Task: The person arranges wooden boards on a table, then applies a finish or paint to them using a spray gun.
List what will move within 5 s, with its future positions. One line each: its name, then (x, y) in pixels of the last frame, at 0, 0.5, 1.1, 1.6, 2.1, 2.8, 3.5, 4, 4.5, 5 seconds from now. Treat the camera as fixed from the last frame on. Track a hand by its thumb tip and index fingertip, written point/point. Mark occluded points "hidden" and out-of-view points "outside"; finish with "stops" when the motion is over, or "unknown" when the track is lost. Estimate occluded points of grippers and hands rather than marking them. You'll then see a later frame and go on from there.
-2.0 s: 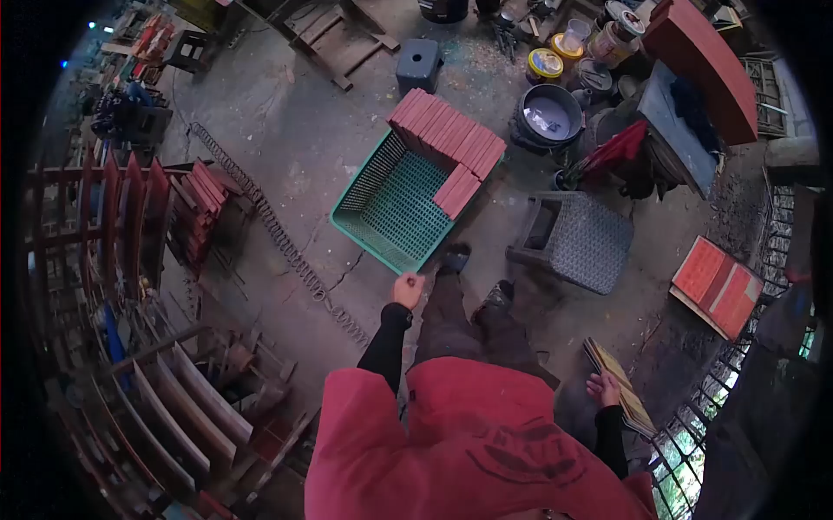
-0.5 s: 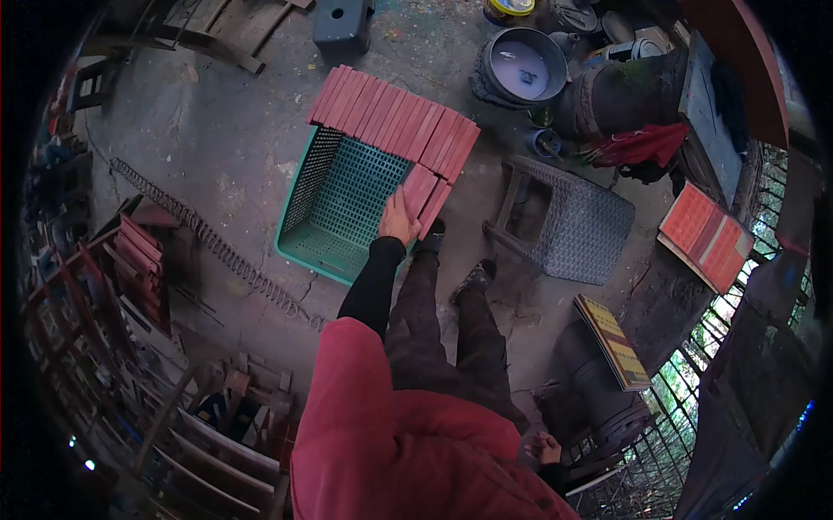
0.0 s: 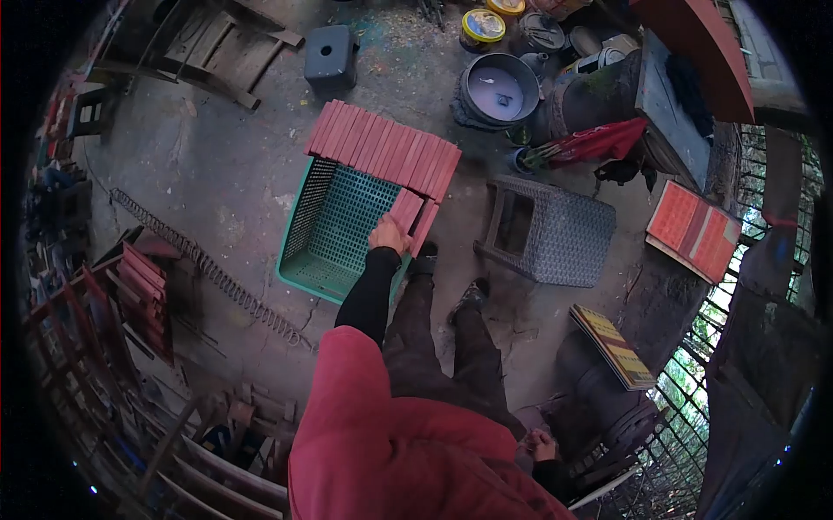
red wooden board: hidden (435, 437) outside (593, 511) (609, 505) (626, 478) stops
red wooden board: hidden hidden hidden hidden (643, 486) (632, 487) (629, 486) (627, 495) (611, 499) (610, 488)
left hand: (405, 239)/(386, 221) (395, 475)/(382, 426) (571, 518)/(591, 496) (600, 499)/(599, 491) (632, 489)/(630, 481) (636, 497)/(639, 483) (635, 492)/(637, 480) (638, 491)/(636, 481) (646, 491)/(647, 481) (649, 486)/(654, 474)
right hand: (535, 432)/(531, 431) (477, 394)/(498, 364) outside outside (605, 516)/(605, 512) (621, 482)/(622, 480) (619, 481)/(619, 477) (623, 500)/(622, 494) (602, 505)/(602, 502) (604, 490)/(604, 487)

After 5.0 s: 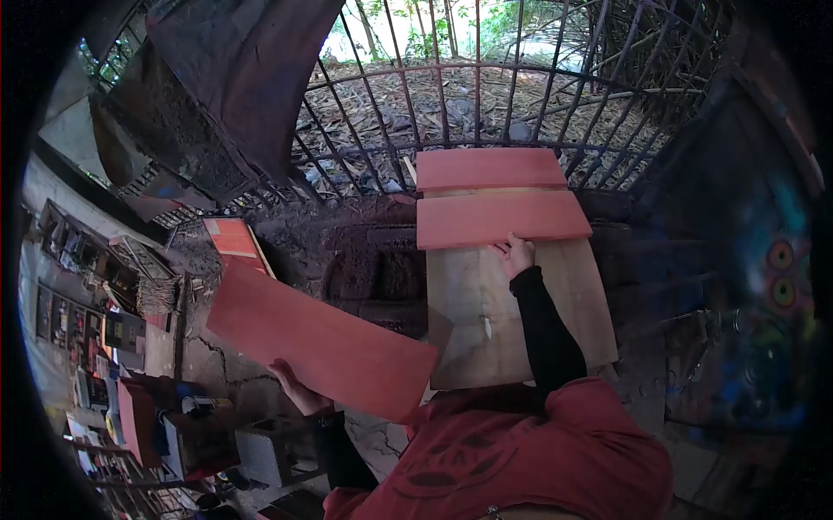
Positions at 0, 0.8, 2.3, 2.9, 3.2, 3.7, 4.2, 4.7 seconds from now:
red wooden board: (320, 342) (350, 339) (513, 285) stops
red wooden board: hidden hidden (321, 362) (469, 364) (528, 365) (523, 363) (526, 364) (507, 364)
left hand: (269, 369)/(276, 341) (291, 365)/(303, 332) (273, 397)/(275, 375) (382, 394)/(387, 377) (424, 386)/(422, 384) (437, 385)/(430, 382) (440, 392)/(429, 387) (400, 262)/(391, 257)
right hand: (510, 231)/(510, 229) (509, 227)/(504, 227) (523, 307)/(512, 303) (579, 366)/(572, 350) (619, 351)/(617, 338) (612, 361)/(615, 347) (614, 363)/(611, 350) (614, 256)/(610, 251)

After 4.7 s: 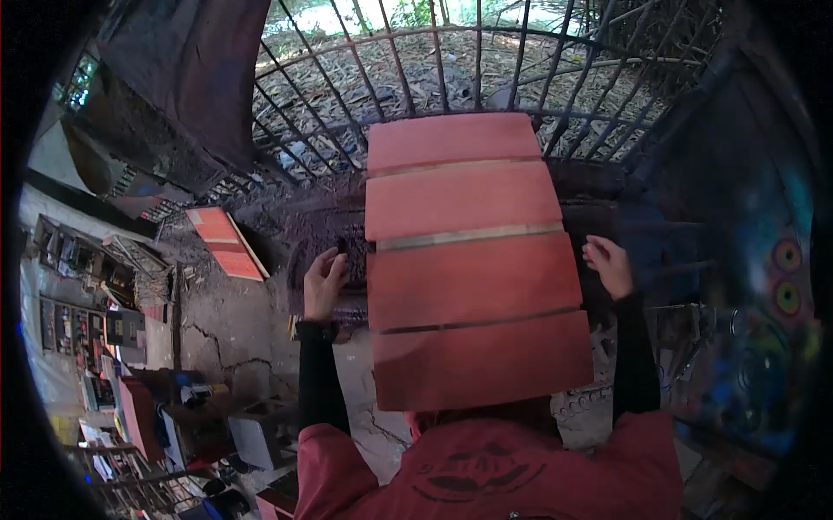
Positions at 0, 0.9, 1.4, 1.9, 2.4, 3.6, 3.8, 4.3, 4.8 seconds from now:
red wooden board: (482, 363) (482, 363) (482, 363) (482, 363) (482, 363) (482, 363) (482, 363) (482, 363) (463, 361)
left hand: (341, 257)/(336, 250) (390, 152)/(394, 150) (392, 150)/(393, 144) (380, 162)/(383, 160) (381, 189)/(383, 191) (368, 271)/(372, 272) (370, 266)/(373, 267) (369, 269)/(371, 270) (362, 340)/(364, 338)
right hand: (591, 245)/(588, 238) (544, 124)/(537, 129) (544, 118)/(537, 124) (562, 135)/(560, 142) (559, 184)/(560, 184) (573, 267)/(574, 267) (573, 258)/(574, 258) (575, 259)/(576, 258) (574, 340)/(576, 336)

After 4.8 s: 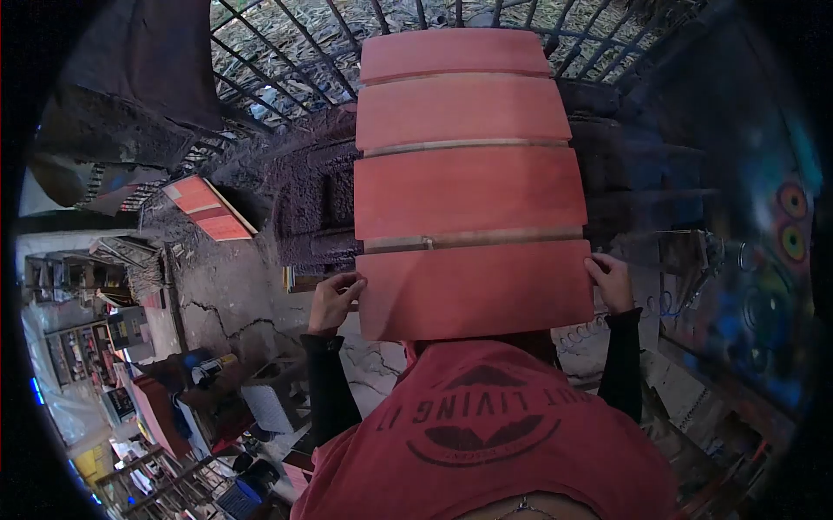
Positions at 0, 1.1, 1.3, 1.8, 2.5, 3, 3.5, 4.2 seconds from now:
left hand: (362, 281)/(364, 278) (372, 311)/(375, 318) (371, 310)/(375, 319) (365, 309)/(369, 310) (359, 139)/(359, 137) (356, 165)/(359, 166) (357, 175)/(360, 178) (321, 164)/(321, 162)
right hand: (589, 262)/(588, 257) (584, 302)/(580, 297) (583, 301)/(580, 296) (590, 297)/(585, 291) (568, 134)/(567, 137) (576, 157)/(574, 160) (577, 171)/(577, 174) (640, 168)/(637, 170)

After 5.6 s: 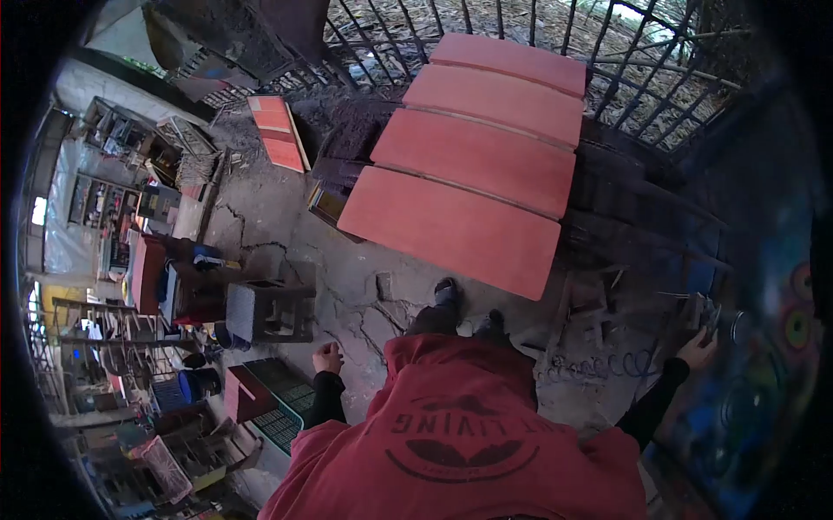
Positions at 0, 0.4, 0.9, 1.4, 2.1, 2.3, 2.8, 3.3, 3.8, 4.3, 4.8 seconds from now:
metal spray gun with hose: (713, 318) (711, 319) (713, 323) (714, 321) (725, 235) (714, 218) (713, 222) (714, 211) (736, 181) (734, 184) (731, 167)
left hand: (334, 341)/(336, 345) (437, 282)/(445, 282) (462, 260)/(467, 258) (453, 259)/(455, 259) (445, 261)/(447, 258) (446, 261)/(449, 258) (449, 262)/(453, 261) (449, 263)/(451, 262) (576, 281)/(572, 277) (701, 265)/(703, 270) (678, 254)/(680, 269)
right hand: (707, 326)/(717, 330) (705, 326)/(714, 331) (700, 328)/(710, 344) (709, 327)/(711, 340) (712, 252)/(712, 244) (703, 239)/(703, 231) (701, 240)/(699, 232) (704, 227)/(700, 220) (730, 193)/(721, 194) (726, 201)/(715, 205) (724, 179)/(715, 183)

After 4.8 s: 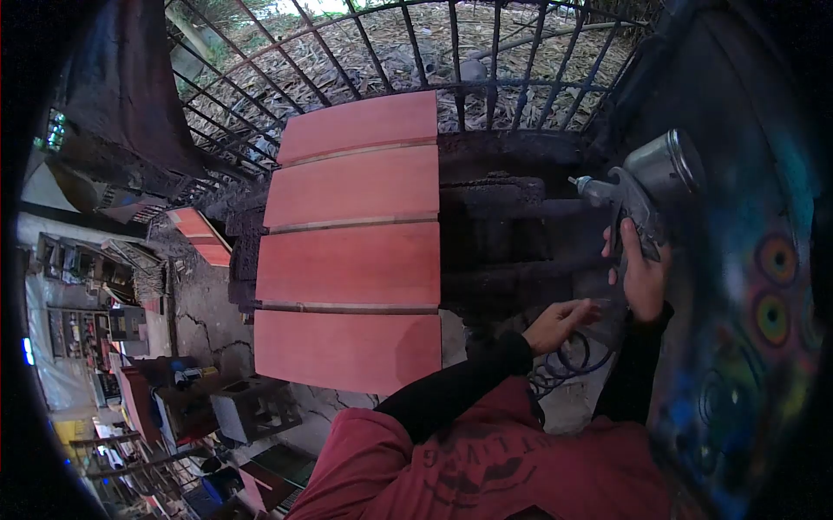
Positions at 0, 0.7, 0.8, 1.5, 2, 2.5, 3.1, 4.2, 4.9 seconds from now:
metal spray gun with hose: (639, 190) (538, 77) (531, 80) (538, 142) (549, 211) (561, 293) (561, 384) (561, 189) (570, 228)
left hand: (585, 310)/(595, 317) (582, 364)/(565, 324) (578, 361)/(562, 321) (556, 414)/(553, 376) (536, 458)/(539, 429) (521, 493)/(531, 467) (508, 515)/(512, 502) (529, 463)/(539, 435) (468, 462)/(474, 449)
right hand: (627, 218)/(615, 222) (532, 97)/(526, 104) (525, 98)/(520, 107) (535, 165)/(529, 169) (545, 239)/(540, 235) (555, 328)/(551, 320) (549, 418)/(550, 399) (550, 224)/(544, 221) (558, 261)/(581, 217)

